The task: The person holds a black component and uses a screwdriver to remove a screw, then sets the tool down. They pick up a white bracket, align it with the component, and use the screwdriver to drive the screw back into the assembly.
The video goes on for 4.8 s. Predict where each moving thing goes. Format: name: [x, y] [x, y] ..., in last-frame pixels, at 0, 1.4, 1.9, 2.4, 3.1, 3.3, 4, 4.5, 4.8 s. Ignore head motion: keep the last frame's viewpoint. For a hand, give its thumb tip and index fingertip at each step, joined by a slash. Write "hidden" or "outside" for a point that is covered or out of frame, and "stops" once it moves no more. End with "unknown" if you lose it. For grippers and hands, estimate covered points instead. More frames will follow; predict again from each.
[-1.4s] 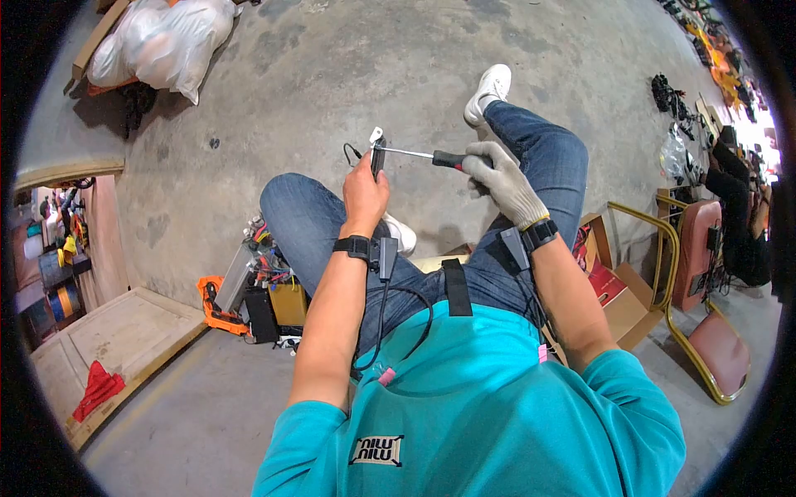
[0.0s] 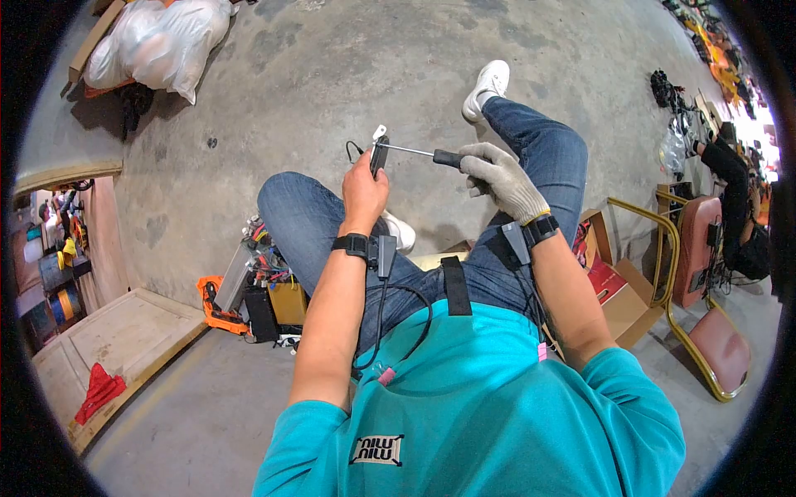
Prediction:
black oval component with white bracket: [378, 157] [372, 179] [369, 173] [373, 170] [376, 169] [376, 169] [373, 167] [368, 162] [362, 155]
screwdriver with black and red handle: [439, 157] [419, 156] [422, 147] [438, 150] [440, 165] [441, 164] [441, 165] [441, 158] [443, 151]
left hand: [380, 170]/[373, 149] [375, 181]/[353, 164] [373, 174]/[377, 162] [380, 165]/[383, 159] [380, 161]/[381, 161] [378, 160]/[380, 160] [377, 160]/[381, 160] [372, 163]/[366, 146] [366, 161]/[362, 142]
right hand: [467, 161]/[461, 159] [422, 157]/[431, 160] [431, 147]/[437, 147] [468, 156]/[462, 148] [471, 172]/[463, 161] [471, 173]/[464, 160] [473, 171]/[465, 162] [471, 165]/[464, 154] [475, 159]/[467, 148]

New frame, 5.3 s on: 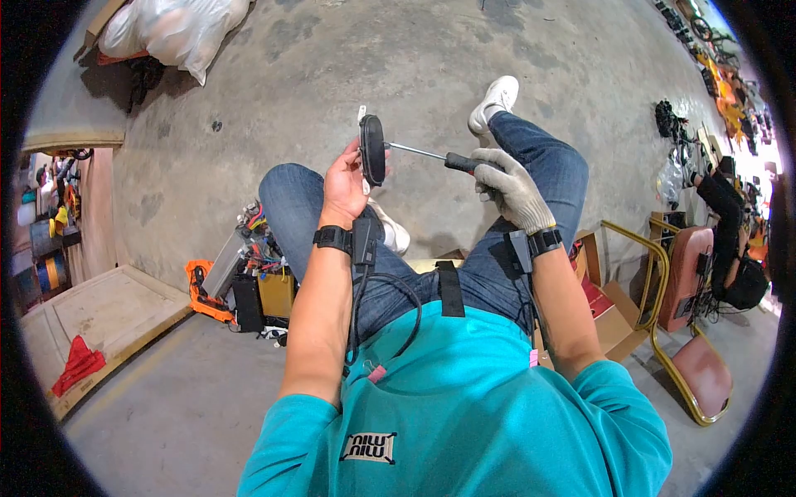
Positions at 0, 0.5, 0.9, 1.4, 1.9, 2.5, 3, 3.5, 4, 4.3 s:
left hand: [356, 152]/[367, 134] [370, 156]/[376, 139] [371, 158]/[378, 140] [373, 159]/[380, 142] stops

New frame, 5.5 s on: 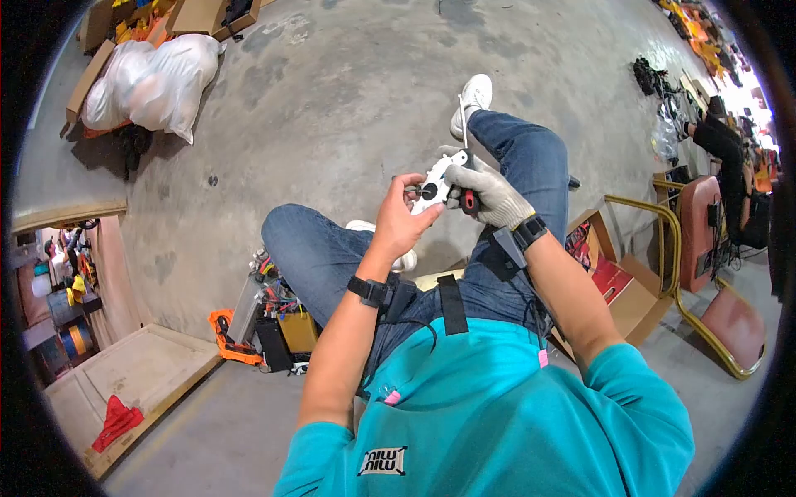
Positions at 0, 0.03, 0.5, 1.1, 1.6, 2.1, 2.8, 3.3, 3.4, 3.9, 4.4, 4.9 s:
black oval component with white bracket: [437, 183] [437, 184] [441, 197] [443, 198] [447, 200] [447, 197] [451, 199] [451, 198] [451, 199] [448, 198] [446, 203] [450, 198]
left hand: [437, 206]/[420, 178] [438, 207]/[422, 178] [422, 201]/[421, 185] [424, 202]/[423, 195] [432, 203]/[431, 198] [433, 202]/[431, 196] [437, 204]/[436, 194] [437, 203]/[435, 198] [437, 205]/[436, 201] [434, 200]/[429, 200] [433, 205]/[426, 209] [440, 203]/[432, 204]

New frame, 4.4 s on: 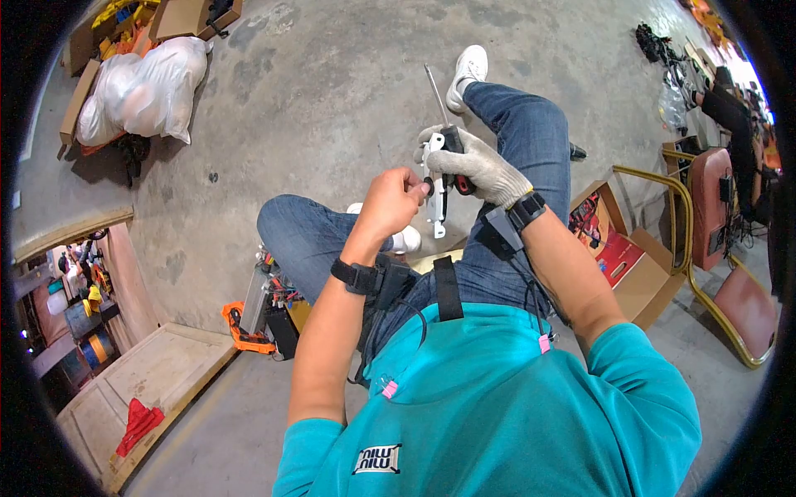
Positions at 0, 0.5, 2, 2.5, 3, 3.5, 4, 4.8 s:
black oval component with white bracket: [437, 184] [440, 179] [311, 165] [317, 164] [319, 165] [319, 163] [319, 165] [328, 172]
screwdriver with black and red handle: [448, 129] [455, 124] [415, 144] [399, 143] [391, 142] [395, 139] [395, 135] [407, 189]
left hand: [424, 187]/[418, 191] [429, 184]/[422, 186] [292, 173]/[313, 157] [299, 171]/[318, 159] [303, 170]/[322, 159] [301, 169]/[323, 156] [300, 173]/[325, 154] [339, 180]/[336, 166]
right hand: [432, 159]/[424, 141] [436, 148]/[428, 133] [419, 162]/[424, 159] [397, 146]/[404, 147] [389, 144]/[395, 151] [395, 143]/[400, 145] [413, 146]/[407, 138] [428, 202]/[416, 189]

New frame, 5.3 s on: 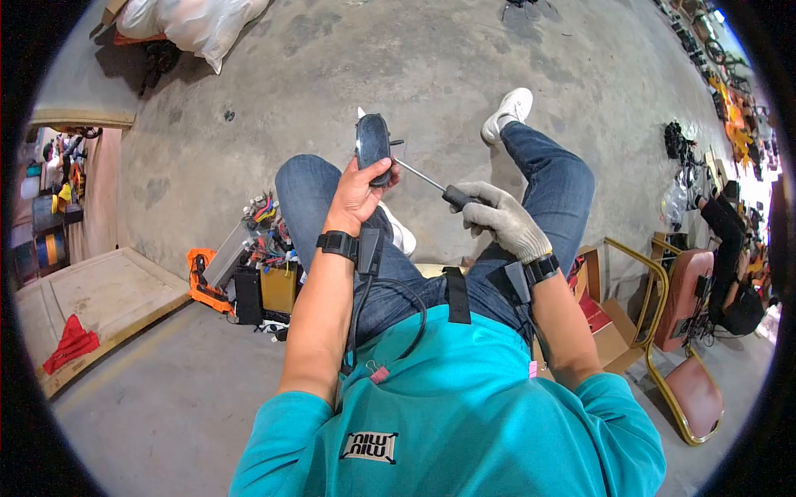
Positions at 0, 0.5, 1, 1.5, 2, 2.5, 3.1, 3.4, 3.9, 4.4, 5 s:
black oval component with white bracket: [373, 149] [370, 149] [373, 149] [372, 149] [376, 150] [383, 153] [387, 151] [390, 152] [395, 153] stops
screwdriver with black and red handle: [450, 194] [453, 193] [453, 194] [455, 195] [458, 189] stops
right hand: [469, 211]/[455, 196] [471, 210]/[458, 196] [472, 210]/[459, 199] [474, 213]/[462, 197] [485, 205]/[478, 183] [492, 192]/[492, 179] [498, 194]/[493, 181] [497, 195]/[492, 182] [495, 197]/[493, 182] [496, 192]/[497, 179] [493, 191]/[494, 175]

